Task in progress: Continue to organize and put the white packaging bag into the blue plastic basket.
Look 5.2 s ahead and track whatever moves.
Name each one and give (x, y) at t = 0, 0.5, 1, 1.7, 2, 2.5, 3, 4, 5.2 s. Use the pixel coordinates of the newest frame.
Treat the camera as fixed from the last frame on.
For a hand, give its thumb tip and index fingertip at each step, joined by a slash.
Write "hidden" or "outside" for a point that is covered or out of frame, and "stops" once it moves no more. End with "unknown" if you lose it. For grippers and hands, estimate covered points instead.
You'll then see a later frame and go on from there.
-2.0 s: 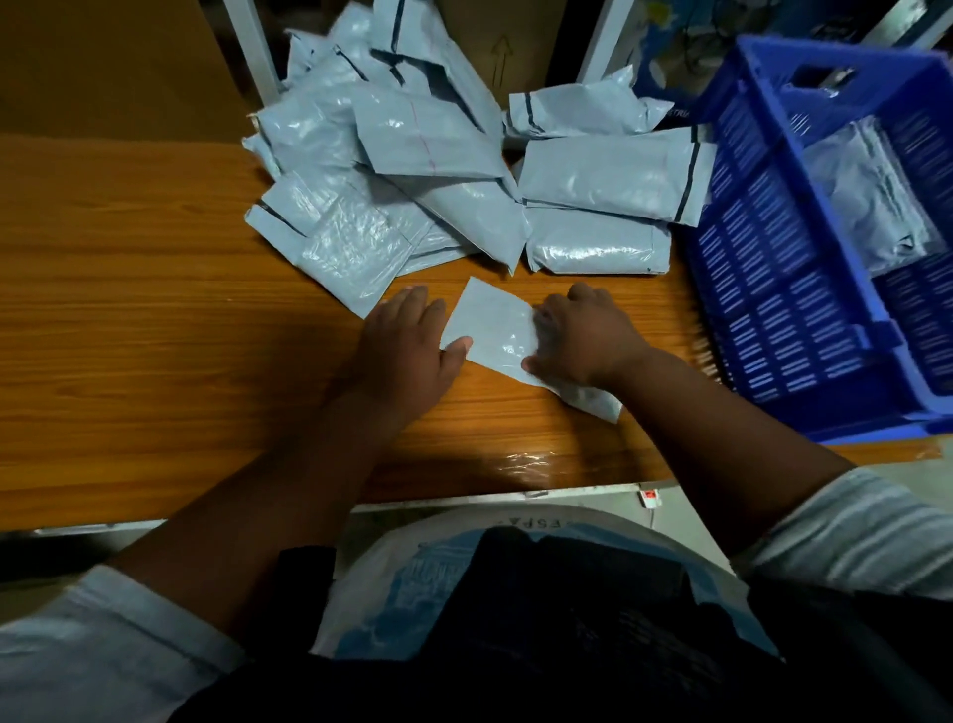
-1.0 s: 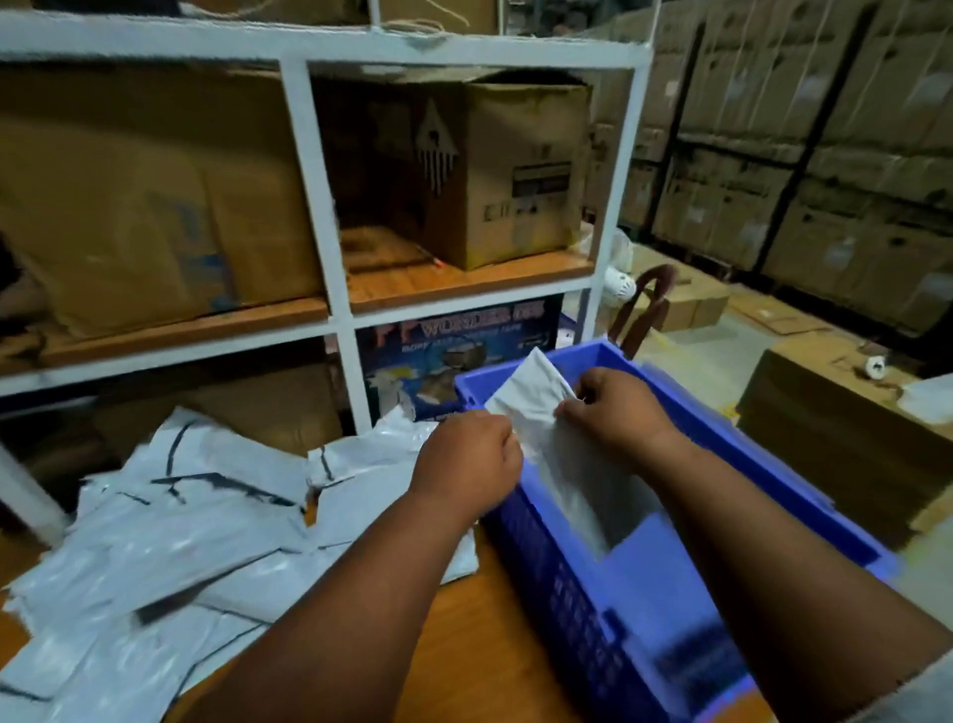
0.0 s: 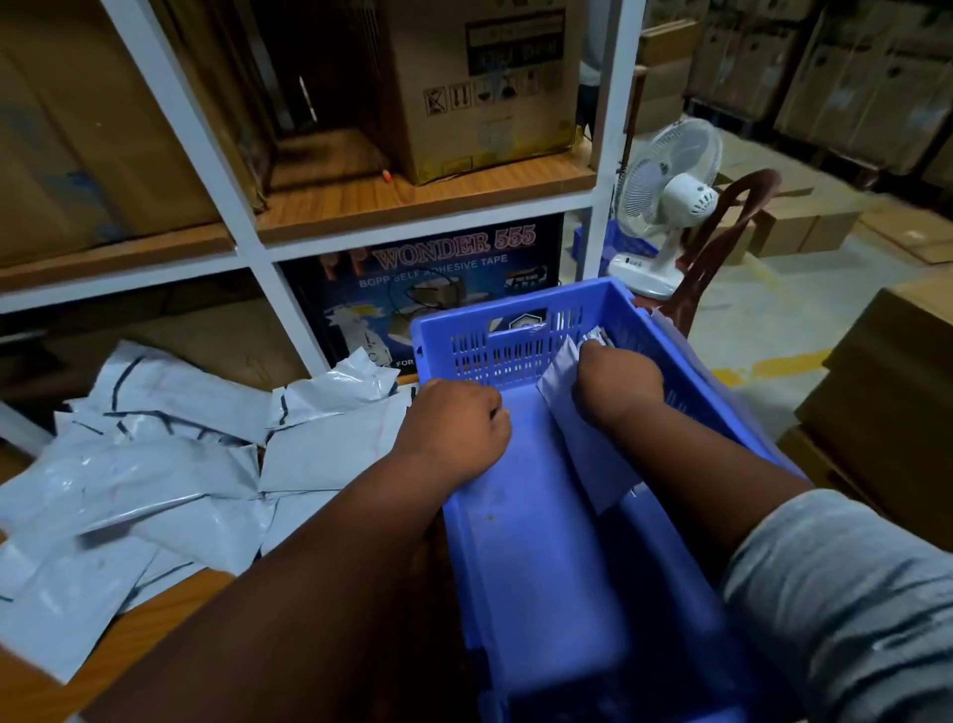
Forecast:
white packaging bag: (334, 450) (334, 450) (309, 451) (144, 641) (177, 698) (186, 703) (193, 699) (196, 708) outside
left hand: (500, 403)/(475, 427) (370, 403)/(380, 408) (172, 504)/(179, 521) (40, 618)/(54, 617) (45, 703)/outside outside/(140, 659) outside/(139, 658) outside/(165, 670) outside/(194, 702)
right hand: (596, 371)/(594, 356) (379, 395)/(398, 382) (339, 463)/(339, 437) (203, 585)/(218, 562) (259, 614)/(265, 601) (108, 717)/(133, 656) outside/(155, 659) outside/(183, 665) outside/(216, 684)

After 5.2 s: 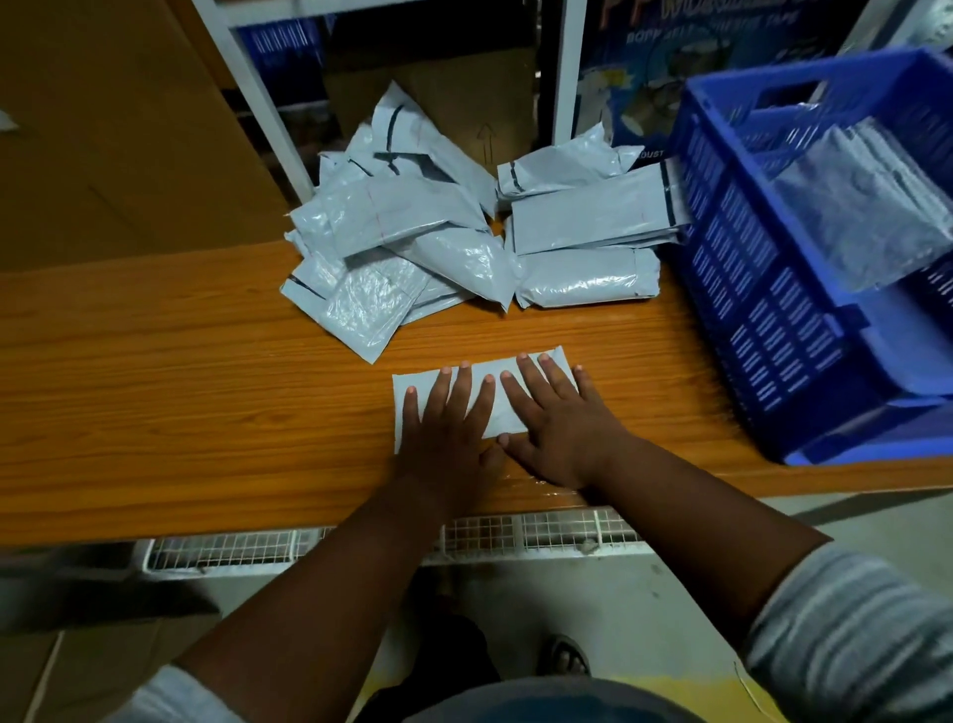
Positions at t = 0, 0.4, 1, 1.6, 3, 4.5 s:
white packaging bag: (484, 400) (483, 398) (488, 403) (473, 403) (472, 400) (831, 121)
left hand: (501, 442)/(485, 384) (479, 442)/(454, 373) (443, 450)/(421, 393) (424, 432)/(416, 384) (413, 425)/(386, 386) (736, 157)/(699, 175)
right hand: (501, 433)/(507, 371) (489, 413)/(489, 362) (448, 433)/(443, 382) (517, 400)/(521, 356) (524, 402)/(529, 346) (855, 74)/(870, 90)

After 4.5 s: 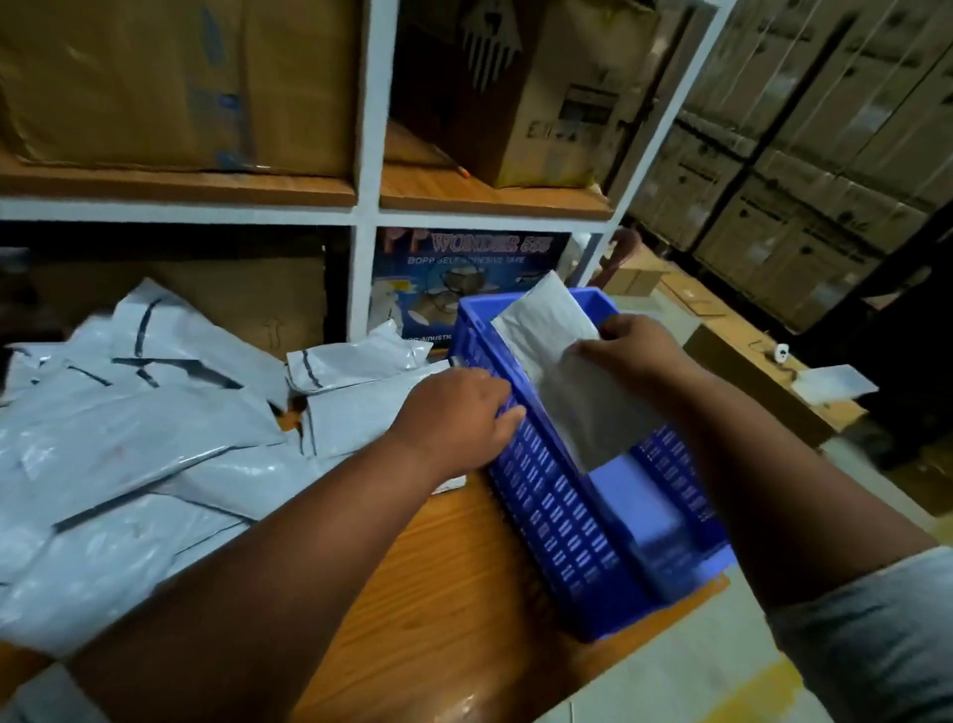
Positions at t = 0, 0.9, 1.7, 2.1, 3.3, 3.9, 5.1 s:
white packaging bag: (573, 376) (568, 402) (575, 394) stops
white packaging bag: (365, 413) (365, 413) (365, 413) (379, 410) (359, 602) (356, 701) (350, 672)
left hand: (519, 402)/(492, 408) (559, 409)/(538, 403) (449, 416)/(431, 399) (352, 481)/(338, 477) (259, 587)/(249, 565) (236, 722)/(206, 690) (338, 721)/(308, 658)
right hand: (580, 345)/(590, 354) (584, 374)/(582, 375) (471, 356)/(485, 356) (398, 441)/(387, 388) (368, 560)/(377, 539) (348, 612)/(354, 591) (360, 708)/(332, 644)

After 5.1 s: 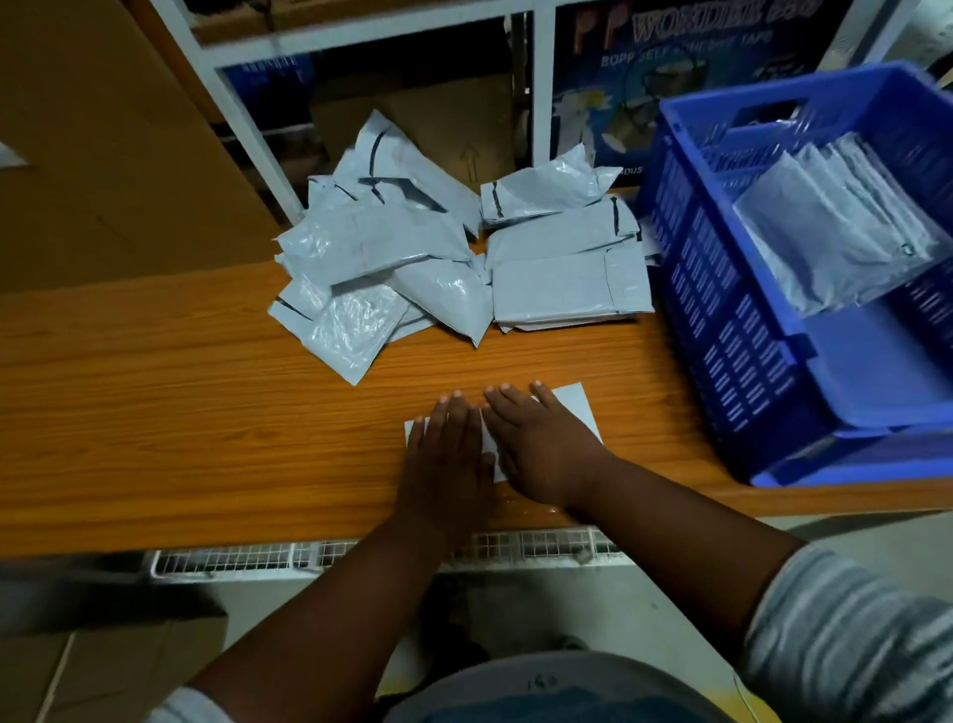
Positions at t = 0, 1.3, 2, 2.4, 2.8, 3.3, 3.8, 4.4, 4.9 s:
white packaging bag: (500, 432) (514, 436) (508, 424) (513, 427) (510, 424) (498, 426) (504, 422) (520, 406) (525, 355)
left hand: (486, 458)/(471, 414) (537, 471)/(511, 412) (513, 494)/(477, 432) (488, 484)/(449, 423) (459, 451)/(453, 409) (445, 452)/(425, 403) (436, 457)/(403, 413) (428, 450)/(408, 430) (436, 344)/(430, 357)
right hand: (501, 453)/(487, 407) (547, 471)/(542, 414) (513, 465)/(502, 407) (474, 462)/(464, 412) (484, 435)/(469, 398) (552, 416)/(565, 368) (552, 420)/(565, 374) (514, 426)/(522, 363) (527, 334)/(547, 339)

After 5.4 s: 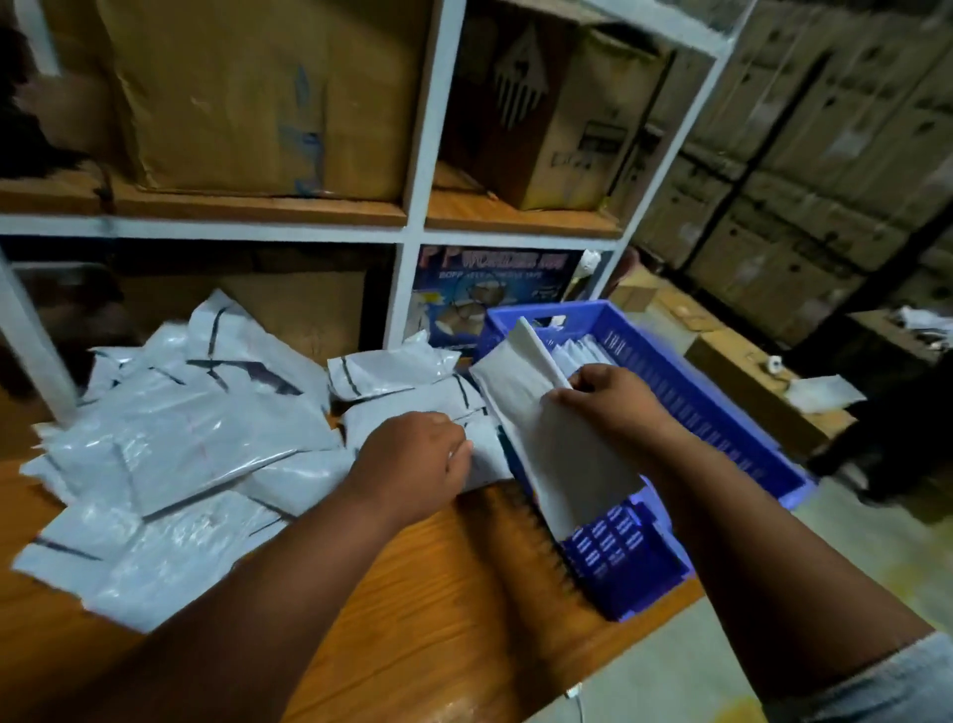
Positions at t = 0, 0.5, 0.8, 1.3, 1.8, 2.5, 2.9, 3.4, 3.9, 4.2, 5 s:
white packaging bag: (554, 432) (641, 386) (603, 403) (587, 408) (587, 398) stops
white packaging bag: (479, 455) (479, 455) (479, 455) (479, 455) (479, 455) (415, 471) (426, 546) (408, 641) (433, 641) (431, 639) (418, 632)
left hand: (466, 442)/(454, 452) (585, 386)/(563, 398) (599, 397)/(570, 404) (594, 397)/(562, 402) (484, 376)/(468, 386) (400, 495)/(389, 439) (369, 499)/(367, 519) (324, 654)/(315, 683) (390, 679)/(355, 626) (383, 690)/(348, 631) (396, 659)/(367, 603)
right hand: (550, 393)/(571, 405) (650, 359)/(658, 364) (610, 373)/(609, 373) (594, 376)/(596, 374) (501, 360)/(505, 354) (459, 456)/(441, 447) (456, 475)/(457, 457) (395, 660)/(377, 602) (413, 658)/(395, 599) (394, 678)/(369, 621) (413, 646)/(391, 595)

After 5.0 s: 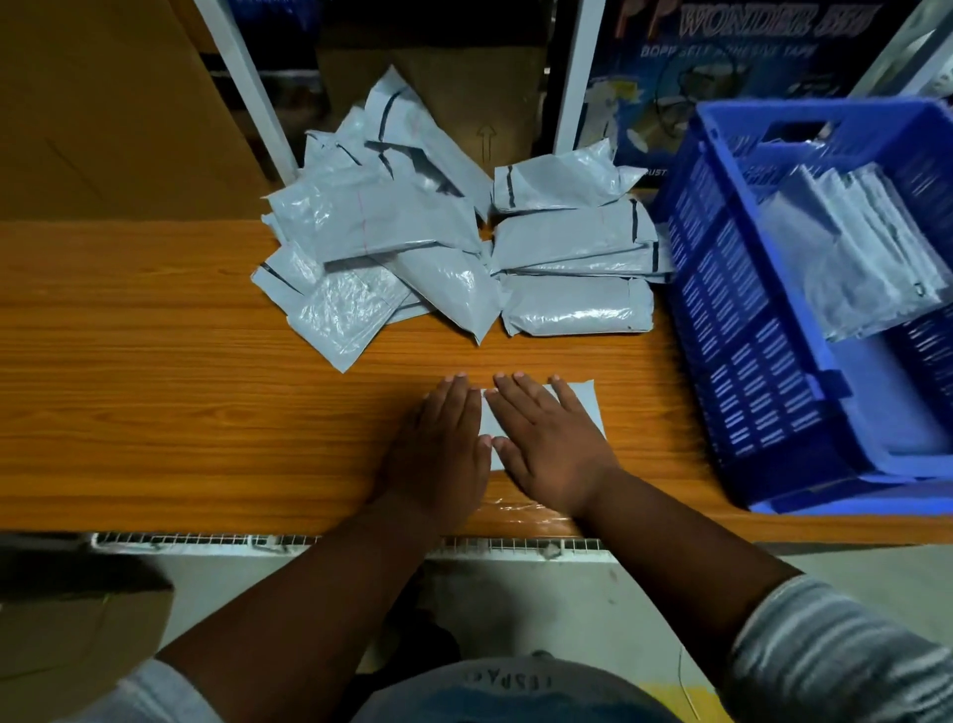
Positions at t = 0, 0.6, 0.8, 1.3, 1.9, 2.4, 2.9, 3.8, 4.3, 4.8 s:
white packaging bag: (509, 426) (532, 425) (533, 425) (521, 427) (516, 428) (519, 423) (515, 415) (488, 416) (544, 311) (850, 203)
left hand: (486, 440)/(473, 389) (530, 443)/(514, 387) (528, 444)/(512, 390) (533, 486)/(530, 425) (496, 476)/(481, 409) (475, 456)/(468, 405) (510, 466)/(506, 391) (470, 453)/(472, 374) (503, 342)/(505, 249) (715, 257)/(710, 238)
right hand: (501, 434)/(495, 390) (544, 424)/(544, 380) (545, 421)/(547, 376) (542, 471)/(552, 405) (502, 462)/(511, 397) (490, 442)/(483, 401) (521, 433)/(527, 379) (512, 460)/(512, 378) (579, 321)/(610, 319) (900, 197)/(905, 211)

